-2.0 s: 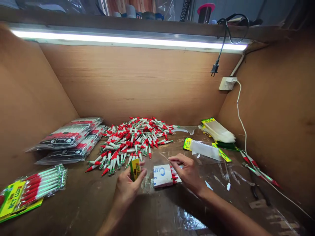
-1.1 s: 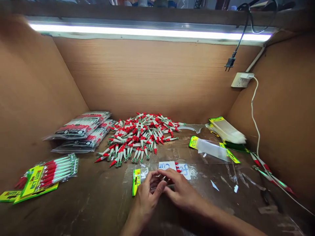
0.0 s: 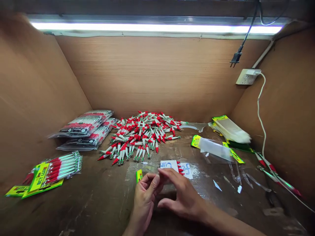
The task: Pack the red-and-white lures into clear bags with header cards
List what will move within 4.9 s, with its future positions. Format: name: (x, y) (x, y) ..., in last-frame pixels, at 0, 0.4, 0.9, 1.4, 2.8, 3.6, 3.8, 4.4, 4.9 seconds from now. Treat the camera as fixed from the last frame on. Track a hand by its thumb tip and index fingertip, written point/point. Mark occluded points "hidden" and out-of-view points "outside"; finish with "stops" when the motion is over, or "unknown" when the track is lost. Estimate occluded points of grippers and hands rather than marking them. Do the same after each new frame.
clear bag with yellow header card: (147, 178) (158, 204) (136, 171) (136, 179) (143, 179) (145, 180) (146, 180) (148, 179) (144, 178)
folded white card with blue lettering: (176, 168) (176, 168) (169, 172) (178, 176) (171, 185) (162, 186) (162, 187) (164, 186) (165, 180)
bunch of red-and-white lures: (180, 168) (180, 168) hidden hidden (166, 184) (161, 178) (162, 179) (160, 185) (161, 177)
left hand: (159, 178)/(161, 178) (166, 182)/(164, 179) (140, 179)/(145, 178) (150, 188)/(148, 188) (158, 199)/(164, 185) (166, 203)/(174, 187) (166, 208)/(174, 188) (159, 209)/(163, 171) (175, 207)/(173, 166)
right hand: (163, 193)/(161, 170) (171, 171)/(167, 176) (166, 184)/(162, 160) (194, 195)/(174, 190) (189, 199)/(177, 176) (178, 210)/(172, 178) (178, 210)/(174, 178) (178, 203)/(173, 178) (177, 195)/(176, 163)

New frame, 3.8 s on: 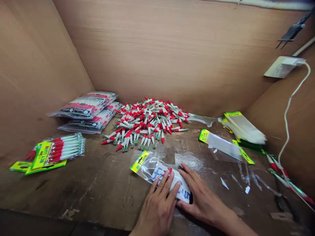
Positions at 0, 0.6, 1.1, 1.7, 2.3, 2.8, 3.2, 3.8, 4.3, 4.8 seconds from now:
clear bag with yellow header card: (151, 170) (153, 170) (150, 168) (178, 167) (175, 172) (180, 166) (183, 159) (185, 162) (183, 160) (182, 159)
folded white card with blue lettering: (172, 183) (177, 184) (185, 181) (191, 151) (213, 143) (221, 166) stops
bunch of red-and-white lures: (170, 172) (169, 179) (173, 173) (182, 162) (176, 168) (180, 160) (187, 153) (191, 157) (187, 154) (185, 154)
left hand: (170, 200)/(181, 182) (164, 200)/(171, 164) (181, 201)/(182, 160) (191, 159)/(185, 140) (172, 154)/(178, 133) (168, 139)/(178, 133) (186, 154)/(186, 148) (191, 166)/(190, 149) (187, 160)/(185, 155) (184, 152)/(184, 148)
right hand: (183, 203)/(180, 171) (184, 197)/(180, 171) (185, 190)/(187, 157) (165, 132)/(166, 123) (205, 131)/(205, 130) (184, 159)/(185, 166) (189, 154)/(186, 158) (199, 140)/(194, 137) (190, 136)/(189, 141) (189, 148)/(187, 147)

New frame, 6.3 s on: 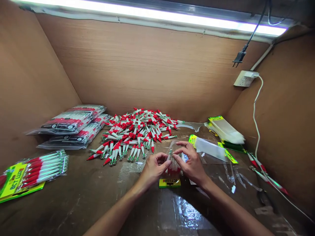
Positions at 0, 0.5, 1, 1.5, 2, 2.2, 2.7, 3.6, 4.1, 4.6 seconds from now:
clear bag with yellow header card: (171, 170) (173, 170) (171, 171) (171, 175) (175, 180) (173, 174) (172, 168) (171, 162) (171, 172) (171, 180)
bunch of red-and-white lures: (172, 165) (173, 165) (173, 166) (173, 170) (175, 174) (173, 168) (172, 164) (171, 159) (171, 167) (171, 176)
left hand: (172, 162)/(172, 160) (172, 166)/(171, 162) (171, 165)/(169, 164) (175, 167)/(172, 167) (177, 172)/(176, 167) (174, 166)/(174, 162) (174, 165)/(170, 162) (173, 165)/(171, 156) (174, 168)/(173, 165) (168, 156)/(173, 160)
right hand: (175, 155)/(175, 155) (176, 155)/(176, 156) (176, 157)/(176, 158) (176, 161)/(175, 161) (176, 159)/(174, 156) (185, 149)/(184, 142) (177, 161)/(177, 161) (174, 163)/(172, 158) (177, 155)/(173, 151) (175, 156)/(176, 163)

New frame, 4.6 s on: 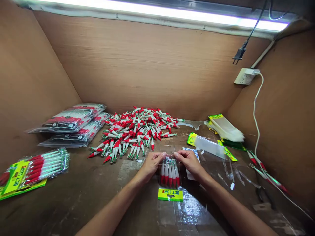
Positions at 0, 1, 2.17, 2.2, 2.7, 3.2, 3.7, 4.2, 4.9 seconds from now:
clear bag with yellow header card: (170, 177) (168, 185) (168, 187) (168, 188) (170, 175) (169, 180) (165, 183) (164, 187) (162, 190)
bunch of red-and-white lures: (170, 173) (168, 180) (167, 182) (167, 183) (169, 171) (169, 176) (165, 179) (163, 182) (163, 185)
left hand: (167, 153)/(172, 158) (168, 158)/(169, 164) (168, 160)/(166, 168) (167, 160)/(166, 168) (164, 150)/(168, 151) (167, 152)/(170, 152) (164, 159)/(164, 162) (163, 171)/(164, 162) (160, 175)/(164, 169)
right hand: (174, 153)/(175, 161) (171, 160)/(172, 164) (166, 157)/(166, 159) (166, 157)/(167, 159) (214, 133)/(210, 135) (212, 152)/(204, 150) (169, 161)/(169, 164) (170, 163)/(169, 164) (174, 172)/(167, 168)

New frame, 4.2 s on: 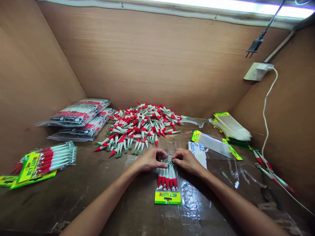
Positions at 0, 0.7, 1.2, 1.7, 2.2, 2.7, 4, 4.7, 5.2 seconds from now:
clear bag with yellow header card: (168, 182) (167, 185) (168, 186) (167, 183) (161, 172) (156, 171) (156, 173) (154, 173) (161, 165)
bunch of red-and-white lures: (167, 177) (167, 180) (168, 181) (167, 178) (163, 171) (161, 172) (160, 174) (158, 173) (163, 165)
left hand: (168, 166)/(168, 158) (164, 170)/(168, 165) (165, 192)/(163, 165) (159, 175)/(156, 166) (158, 180)/(161, 169) (157, 182)/(161, 165) (154, 184)/(164, 173) (155, 180)/(157, 159) (166, 176)/(163, 163)
right hand: (174, 160)/(173, 160) (178, 168)/(171, 164) (187, 177)/(173, 164) (177, 178)/(168, 167) (179, 175)/(174, 172) (163, 163)/(164, 161) (159, 165)/(159, 160) (169, 157)/(174, 165) (172, 170)/(173, 166)

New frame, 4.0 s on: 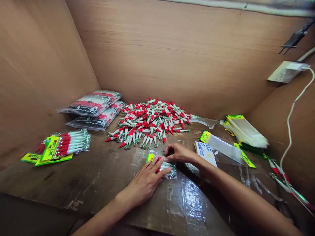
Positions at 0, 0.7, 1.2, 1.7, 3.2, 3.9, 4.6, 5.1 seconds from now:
clear bag with yellow header card: (162, 168) (161, 168) (169, 161) (175, 167) (180, 167) (177, 170) (179, 172) (181, 168)
bunch of red-and-white lures: (166, 170) (165, 169) (170, 162) (177, 163) (181, 163) (178, 166) (180, 168) (182, 164)
left hand: (160, 178)/(171, 170) (162, 175)/(166, 155) (173, 173)/(171, 159) (178, 153)/(174, 151) (178, 154)/(180, 154) (175, 150)/(174, 145) (173, 149)/(172, 150) (179, 155)/(179, 159)
right hand: (166, 161)/(166, 156) (177, 154)/(182, 163) (179, 168)/(180, 164) (184, 164)/(180, 167) (190, 158)/(186, 159) (190, 157)/(185, 153) (190, 157)/(184, 156) (189, 159)/(185, 164)

